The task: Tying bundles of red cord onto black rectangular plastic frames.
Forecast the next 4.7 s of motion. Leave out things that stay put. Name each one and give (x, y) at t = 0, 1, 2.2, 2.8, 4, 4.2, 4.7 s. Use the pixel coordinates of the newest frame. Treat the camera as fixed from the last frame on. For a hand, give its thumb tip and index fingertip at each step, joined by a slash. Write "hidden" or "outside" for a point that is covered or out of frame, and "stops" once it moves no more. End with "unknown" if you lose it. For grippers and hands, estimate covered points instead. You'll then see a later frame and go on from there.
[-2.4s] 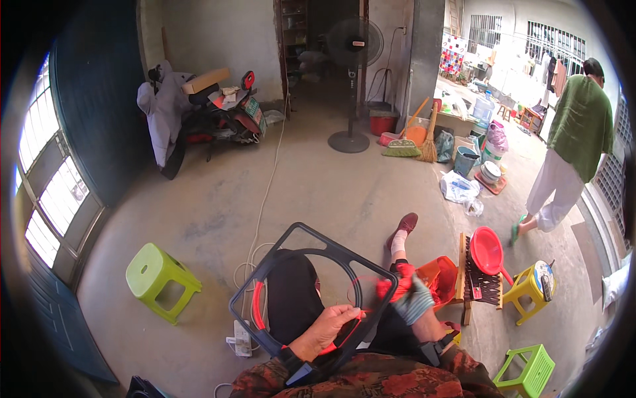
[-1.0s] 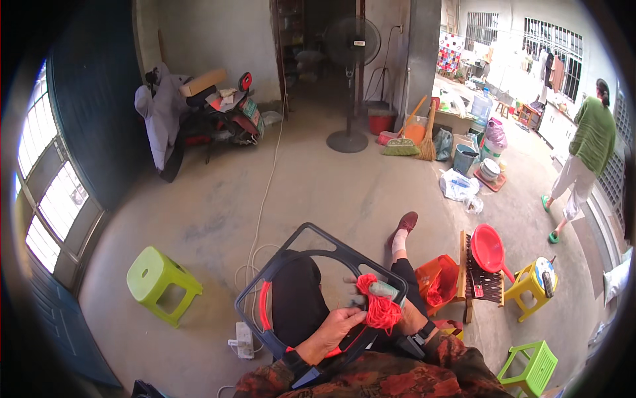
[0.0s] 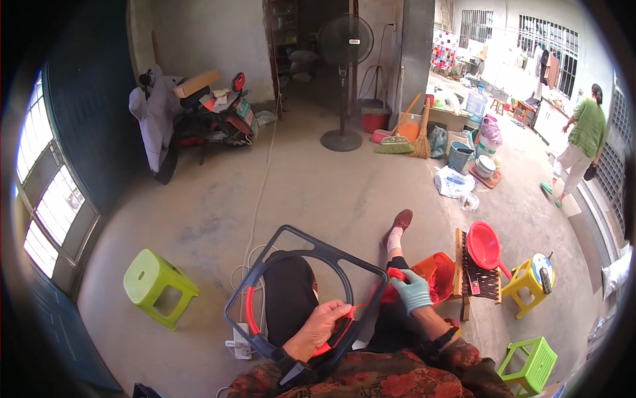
bundle of red cord: (395, 285) (418, 296) (373, 307) (431, 310) (388, 287) (417, 312) (425, 288)
left hand: (347, 307)/(349, 311) (337, 308)/(344, 313) (358, 313)/(366, 316) (338, 303)/(345, 309) (338, 306)/(343, 312) (339, 305)/(344, 311) (344, 305)/(349, 311)
right hand: (393, 279)/(396, 275) (438, 272)/(424, 274) (367, 287)/(343, 281) (439, 281)/(424, 288) (407, 273)/(394, 273) (427, 284)/(413, 293) (438, 272)/(432, 273)

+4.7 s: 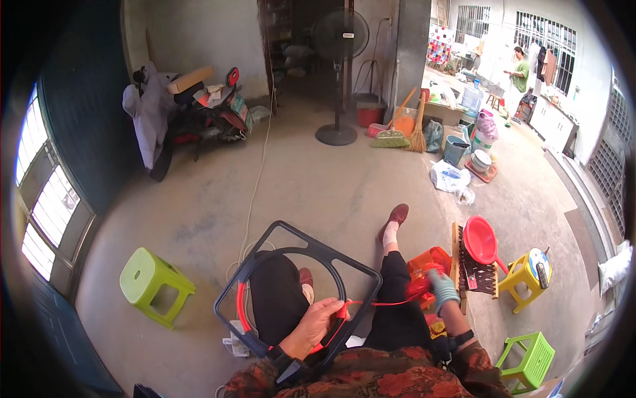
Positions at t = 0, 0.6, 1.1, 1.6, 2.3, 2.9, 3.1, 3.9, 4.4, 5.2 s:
black rectangular plastic frame: (295, 297) (311, 293) (284, 299) (291, 297) (309, 295) (282, 301) (285, 300) (311, 295) (279, 301) (308, 297)
bundle of red cord: (422, 284) (372, 304) (416, 295) (437, 292) (370, 307) (436, 290) (440, 297) (376, 307) (428, 294) (337, 300)
left hand: (340, 301)/(345, 308) (358, 310)/(365, 311) (331, 301)/(337, 307) (334, 299)/(339, 305) (357, 311)/(365, 313) (326, 302)/(334, 306) (325, 301)/(332, 307) (361, 314)/(368, 321) (324, 304)/(331, 309) (354, 316)/(361, 319)
right hand: (434, 267)/(429, 268) (365, 272)/(340, 275) (432, 268)/(417, 271) (441, 273)/(433, 277) (366, 284)/(340, 280) (449, 266)/(437, 269) (451, 275)/(439, 280) (373, 277)/(346, 279) (442, 271)/(424, 272) (356, 278)/(344, 281)

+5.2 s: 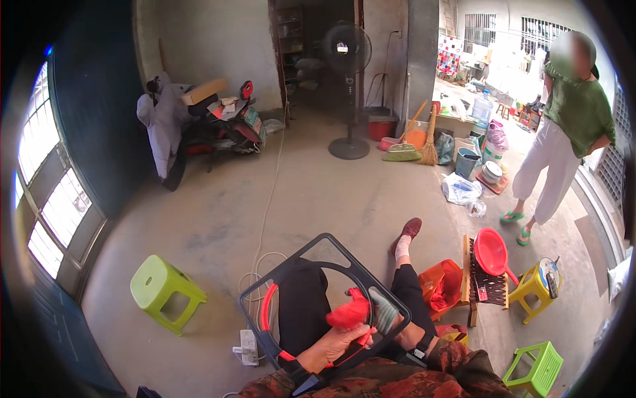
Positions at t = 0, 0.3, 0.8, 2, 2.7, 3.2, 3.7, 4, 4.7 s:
black rectangular plastic frame: (322, 308) (321, 308) (304, 313) (316, 309) (307, 313) (305, 315) (305, 317) (304, 315) (325, 308)
bundle of red cord: (350, 311) (376, 325) (429, 308) (373, 319) (427, 324) (430, 324) (439, 309) (449, 309) (364, 319)
left hand: (366, 327)/(372, 330) (364, 327)/(370, 326) (350, 320)/(357, 324) (361, 324)/(368, 325) (351, 321)/(359, 328) (351, 322)/(361, 330) (350, 324)/(359, 331) (351, 323)/(359, 330) (372, 331)/(378, 331)
right hand: (369, 290)/(356, 293) (373, 304)/(348, 294) (447, 284)/(431, 289) (374, 308)/(351, 300) (431, 302)/(416, 311) (437, 299)/(419, 308) (457, 285)/(440, 290) (462, 284)/(449, 288) (382, 291)/(362, 298)

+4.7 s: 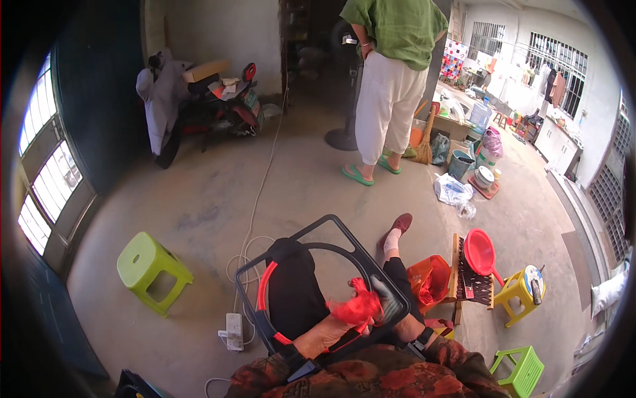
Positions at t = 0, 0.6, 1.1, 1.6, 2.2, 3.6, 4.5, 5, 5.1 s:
black rectangular plastic frame: (320, 293) (312, 294) (298, 296) (307, 295) (323, 292) (322, 293) (305, 296) stops
bundle of red cord: (357, 306) (381, 301) (464, 306) (422, 295) (381, 315) (366, 282) (416, 308) (426, 304) (405, 293)
left hand: (366, 317)/(371, 319) (359, 312)/(364, 319) (343, 302)/(348, 309) (352, 309)/(357, 316) (365, 319)/(371, 322) (363, 313)/(369, 320) (349, 306)/(354, 313) (348, 305)/(352, 312) (353, 308)/(357, 314)
right hand: (376, 279)/(356, 284) (386, 288)/(377, 285) (476, 286)/(466, 291) (425, 283)/(424, 280) (390, 290)/(358, 288) (382, 276)/(379, 272) (433, 285)/(420, 288) (427, 287)/(424, 286) (406, 285)/(409, 282)

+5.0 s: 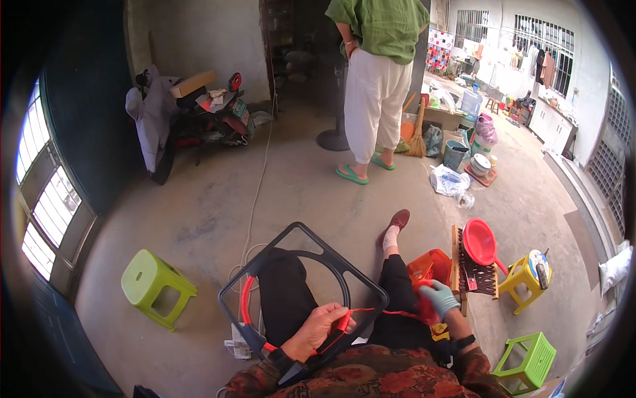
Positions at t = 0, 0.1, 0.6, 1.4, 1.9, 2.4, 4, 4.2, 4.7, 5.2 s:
black rectangular plastic frame: (299, 300) (304, 300) (316, 296) (295, 302) (312, 299) (316, 297) (306, 299) (298, 302) (302, 301) (317, 297)
bundle of red cord: (426, 300) (403, 290) (368, 314) (442, 304) (381, 279) (371, 315) (363, 313) (400, 299) (427, 296) (373, 315)
left hand: (343, 307)/(348, 314) (348, 310)/(353, 316) (358, 317)/(365, 318) (339, 308)/(345, 314) (355, 313)/(359, 320) (358, 316)/(365, 319) (354, 312)/(359, 320) (345, 312)/(352, 319) (346, 310)/(351, 317) (361, 318)/(368, 322)
right hand: (425, 283)/(423, 282) (403, 283)/(407, 279) (376, 290)/(345, 289) (453, 285)/(439, 287) (388, 277)/(388, 273) (380, 293)/(347, 290) (364, 302)/(350, 294) (419, 283)/(406, 284) (424, 285)/(424, 283) (370, 293)/(348, 296)

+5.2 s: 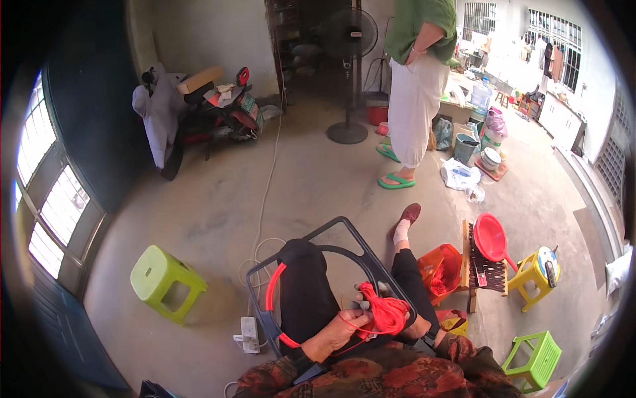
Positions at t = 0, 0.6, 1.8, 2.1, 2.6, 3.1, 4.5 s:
black rectangular plastic frame: (328, 293) (309, 294) (326, 294) (332, 294) (323, 294) stops
bundle of red cord: (384, 310) (405, 300) (347, 286) (384, 307) (422, 297) (460, 297) (413, 304)
left hand: (371, 314)/(378, 317) (364, 308)/(369, 315) (368, 303)/(376, 311) (367, 305)/(373, 311) (364, 300)/(369, 309) (360, 295)/(371, 300) (369, 307)/(375, 316)
right hand: (381, 288)/(359, 291) (413, 288)/(402, 284) (373, 271)/(356, 277) (380, 279)/(357, 279) (433, 282)/(421, 281) (464, 273)/(458, 277) (426, 295)/(413, 297)

